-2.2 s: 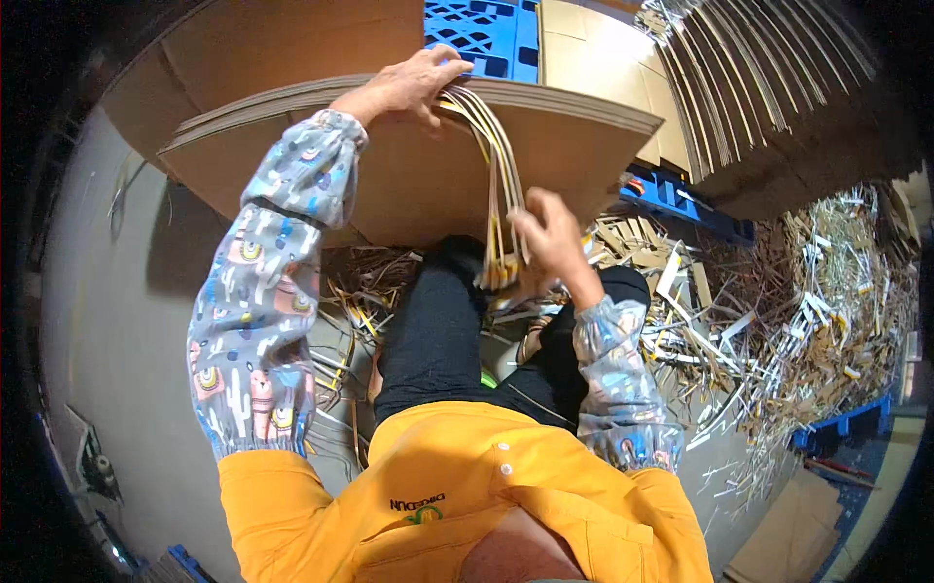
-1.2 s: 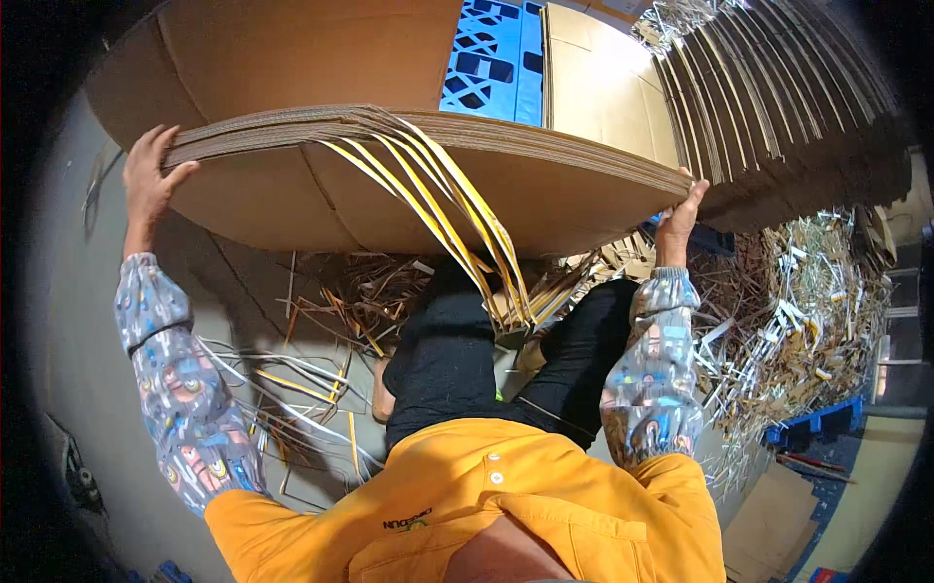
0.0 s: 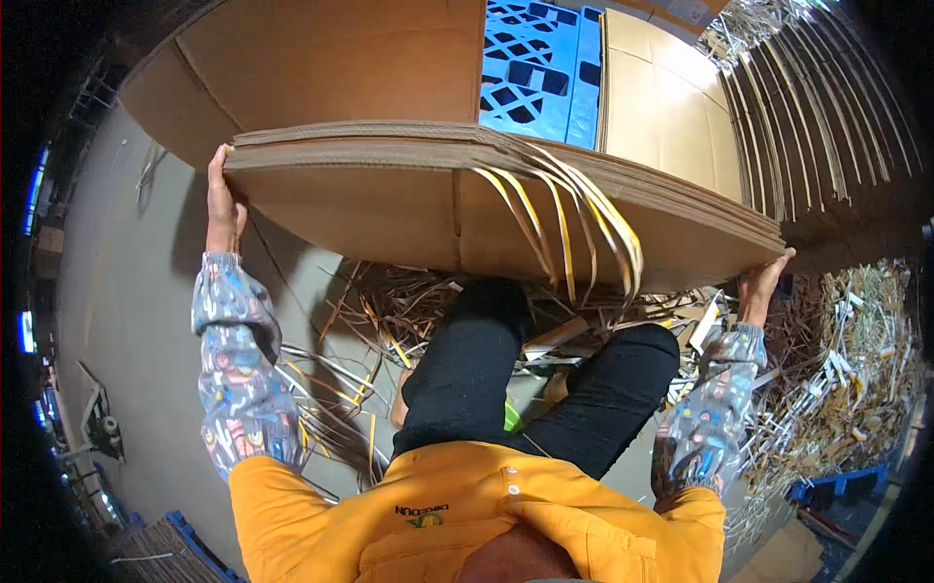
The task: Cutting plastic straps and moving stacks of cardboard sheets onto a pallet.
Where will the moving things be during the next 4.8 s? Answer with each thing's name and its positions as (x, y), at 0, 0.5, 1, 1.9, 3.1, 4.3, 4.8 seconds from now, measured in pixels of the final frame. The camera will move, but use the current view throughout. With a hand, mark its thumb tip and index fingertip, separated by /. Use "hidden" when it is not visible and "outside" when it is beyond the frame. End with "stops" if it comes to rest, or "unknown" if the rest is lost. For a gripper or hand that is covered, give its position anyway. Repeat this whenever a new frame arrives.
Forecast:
stack of brown cardboard sheets: (489, 201) (543, 213) (567, 225) (524, 215) (513, 219) (473, 198) (470, 186)
bunch of yellow and white strips: (576, 219) (558, 223) (545, 231) (532, 218) (544, 216) (580, 226) (574, 222)
left hand: (213, 150)/(231, 143) (209, 149)/(228, 142) (212, 149)/(232, 143) (210, 146)/(227, 142) (231, 145)/(251, 131) (418, 164)/(398, 117) (460, 138)/(444, 70)
right hand: (792, 255)/(768, 231) (771, 255)/(762, 246) (780, 260)/(773, 256) (714, 360)/(717, 363) (776, 223)/(765, 208) (509, 164)/(543, 82) (500, 154)/(538, 114)

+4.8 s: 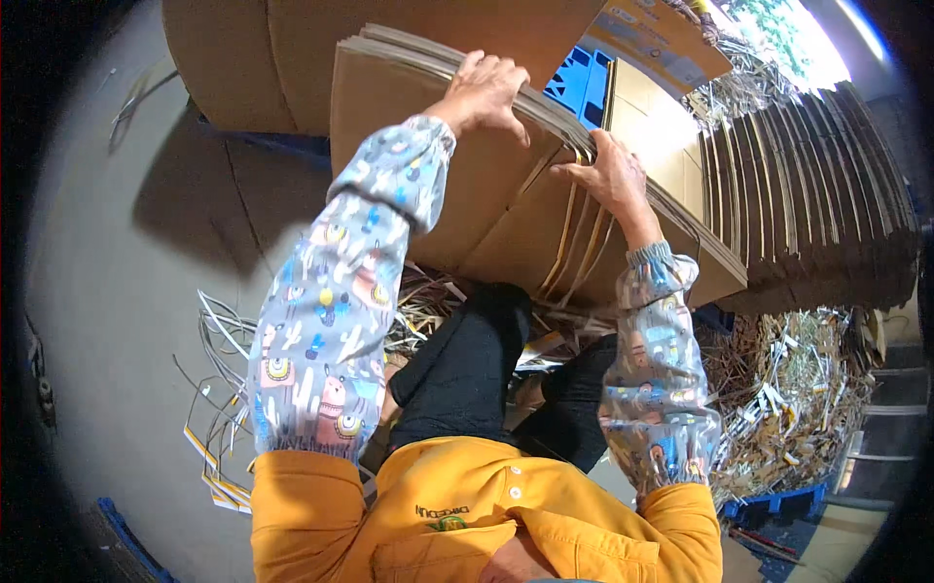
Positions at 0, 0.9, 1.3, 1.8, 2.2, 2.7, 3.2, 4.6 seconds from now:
stack of brown cardboard sheets: (518, 189) (527, 192) (531, 194) (529, 198) (537, 200) (519, 212) (511, 210) (521, 208)
bunch of yellow and white strips: (581, 240) (577, 251) (578, 255) (577, 253) (476, 179) (558, 133) (393, 223) (399, 335)
left hand: (522, 145)/(522, 82) (525, 129)/(537, 75) (520, 131)/(529, 83) (515, 127)/(532, 87) (522, 119)/(525, 92) outside (307, 154)/(309, 154) (336, 114)/(333, 93)
right hand: (555, 168)/(590, 143) (550, 164)/(589, 151) (557, 148)/(577, 151) (545, 151)/(560, 158) (493, 177)/(485, 187) (636, 186)/(641, 198) (639, 186)/(644, 195) (603, 191)/(621, 186)

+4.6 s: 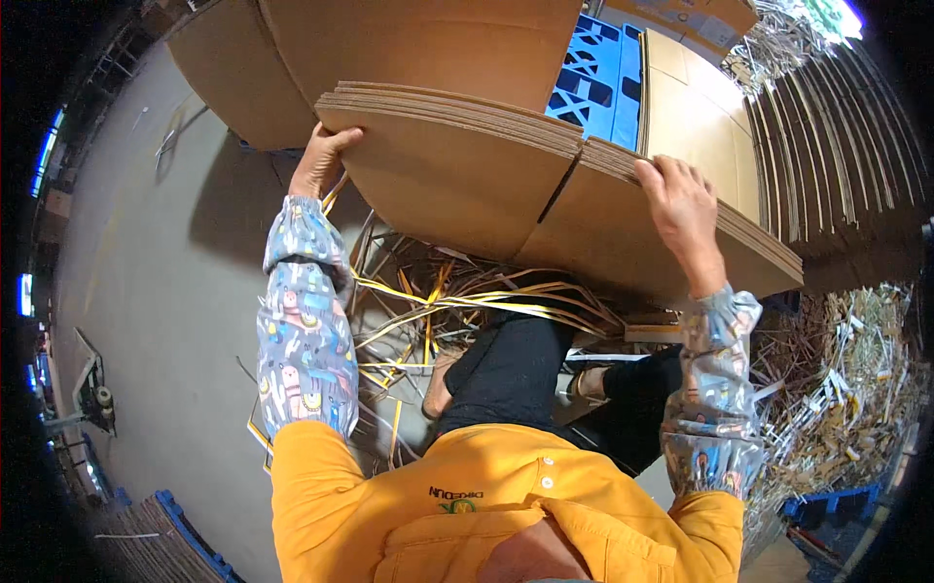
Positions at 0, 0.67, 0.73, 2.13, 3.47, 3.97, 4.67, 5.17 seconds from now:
stack of brown cardboard sheets: (555, 197) (599, 192) (632, 191) (541, 222) (572, 236) (577, 257) (556, 224) (683, 194)
bunch of yellow and white strips: (460, 302) (460, 302) (460, 302) (460, 302) (460, 302) (460, 302) (460, 302) (379, 249)
left hand: (360, 129)/(356, 110) (493, 14)/outside outside (326, 103)/(324, 118) unknown
right hand: (634, 170)/(654, 162) (701, 158)/(740, 146) (739, 163)/(768, 149) (466, 166)/(523, 135) (673, 195)/(676, 214) (603, 204)/(635, 160) (529, 161)/(570, 119) (813, 193)/(809, 149)

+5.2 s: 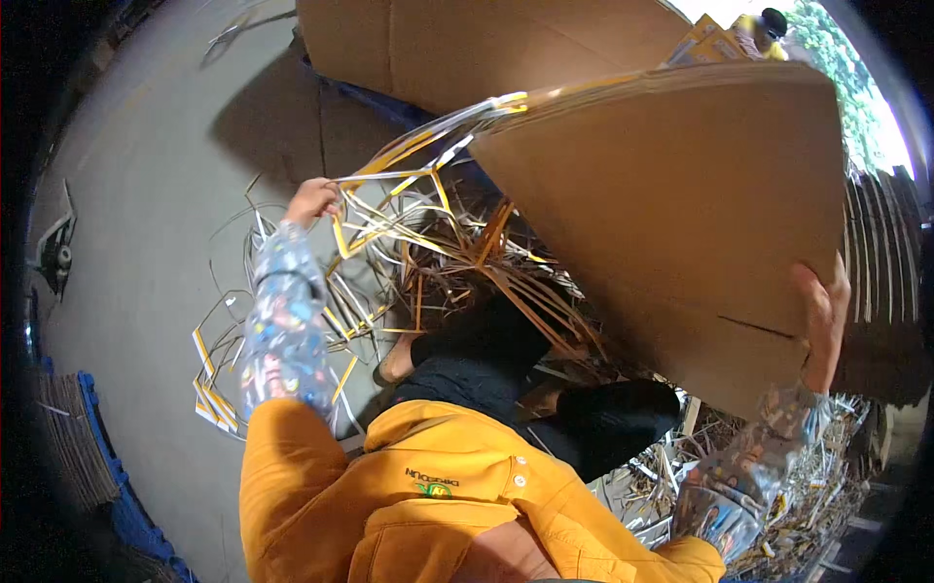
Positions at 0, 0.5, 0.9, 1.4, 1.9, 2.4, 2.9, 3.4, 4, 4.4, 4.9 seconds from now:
stack of brown cardboard sheets: (686, 233) (732, 270) (746, 282) (746, 291) (744, 313) (742, 305) (672, 226) (632, 164) (645, 179) (630, 200) (632, 207)
bunch of yellow and white strips: (401, 197) (503, 150) (536, 135) (493, 143) (513, 149) (498, 151) (440, 154) (442, 182) (556, 207) (607, 229) (573, 242)
left hand: (325, 188)/(323, 176) (600, 126)/(599, 88) (626, 120)/(626, 108) (376, 134)/(393, 84) (628, 253)/(637, 232) (633, 256)/(642, 236) (501, 69)/(513, 66) outside (644, 151)/(661, 106) (665, 232)/(675, 192) (689, 265)/(693, 224)
right hand: (795, 258)/(801, 228) (833, 336)/(841, 315) (838, 363)/(846, 353) (841, 403)/(847, 396) (819, 441)/(831, 431) (838, 444)/(845, 432) (842, 376)/(847, 358) (798, 253)/(798, 221) (636, 294)/(636, 275) (698, 335)/(698, 335) (705, 297)/(694, 289)

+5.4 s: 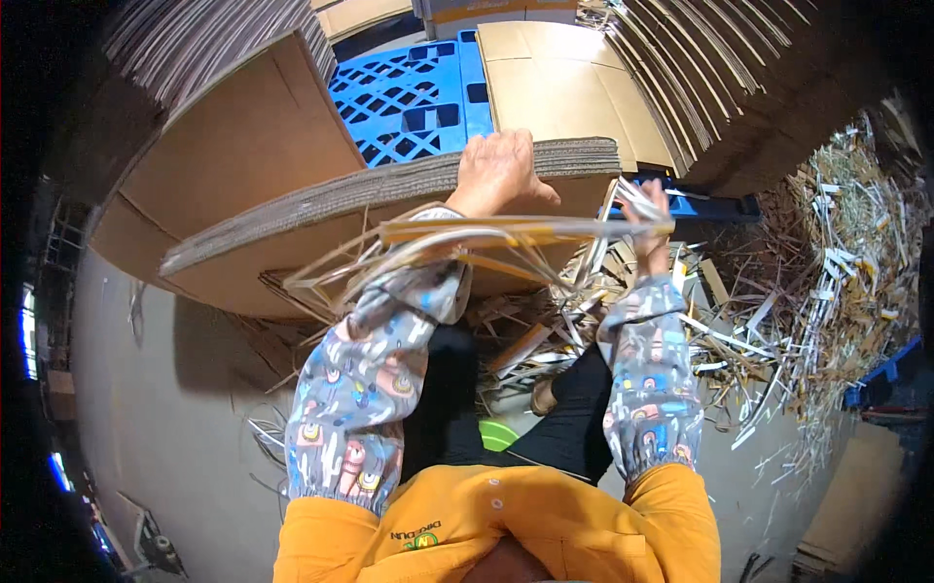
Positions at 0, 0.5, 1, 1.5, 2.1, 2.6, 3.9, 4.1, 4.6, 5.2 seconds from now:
stack of brown cardboard sheets: (401, 226) (398, 227) (407, 228) (412, 222) (397, 230) (404, 216) (422, 225) (429, 216) (471, 230) (478, 228)
bunch of yellow and white strips: (474, 240) (450, 238) (466, 245) (460, 254) (460, 254) (460, 254) (460, 254) (469, 247) (461, 235) (453, 229)
left hand: (561, 202)/(524, 151) (569, 199)/(533, 147) (570, 205)/(541, 149) (577, 205)/(555, 147) (576, 205)/(568, 151) (583, 192)/(581, 147) (589, 211)/(577, 164) (580, 207)/(566, 159) (570, 208)/(551, 151) (573, 204)/(554, 148)
right hand: (647, 193)/(641, 186) (604, 202)/(606, 171) (626, 198)/(628, 196) (638, 216)/(663, 161) (614, 201)/(619, 159) (626, 200)/(625, 148) (628, 229)/(633, 184) (626, 222)/(623, 200) (609, 219)/(607, 219) (609, 224)/(607, 221)

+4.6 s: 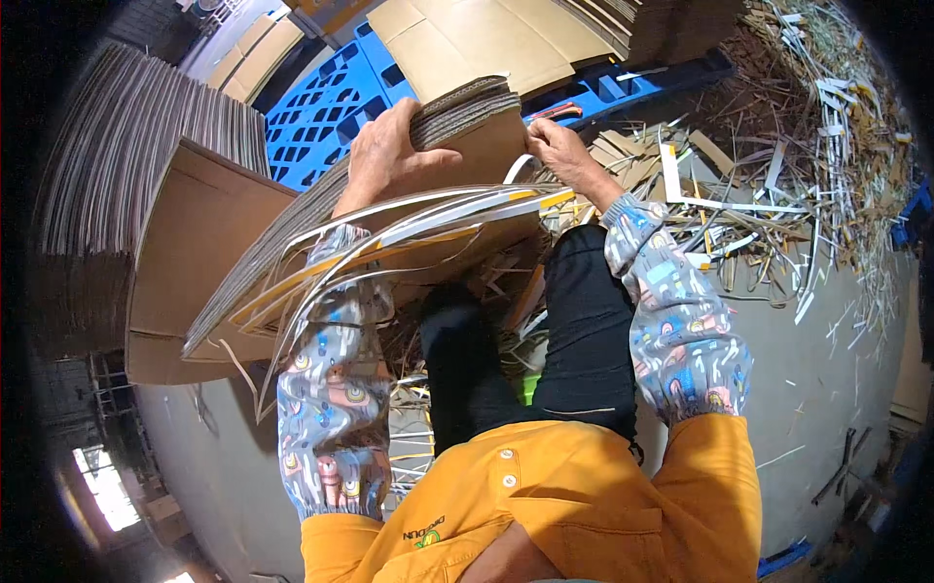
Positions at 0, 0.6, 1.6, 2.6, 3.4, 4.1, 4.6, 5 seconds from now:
stack of brown cardboard sheets: (379, 226) (384, 222) (402, 225) (353, 234) (326, 261) (316, 270) (327, 282) (344, 269)
bunch of yellow and white strips: (401, 226) (394, 224) (429, 221) (397, 224) (394, 250) (355, 303) (352, 365) (387, 366)
bunch of brown corrugated edge strips: hidden hidden hidden hidden (473, 137) (418, 267) (374, 352) (416, 326)
left hand: (459, 158)/(420, 116) (460, 153)/(420, 111) (435, 145)/(406, 111) (468, 139)/(437, 103) (485, 146)/(469, 125) (405, 218)/(362, 189) (390, 269)/(359, 263) (374, 261)/(370, 234)
right hand: (526, 142)/(528, 143) (533, 146)/(533, 144) (533, 190)/(526, 208) (526, 102)/(514, 46) (509, 135)/(508, 129) (451, 321)/(447, 284) (403, 439)/(411, 414) (599, 200)/(590, 180)

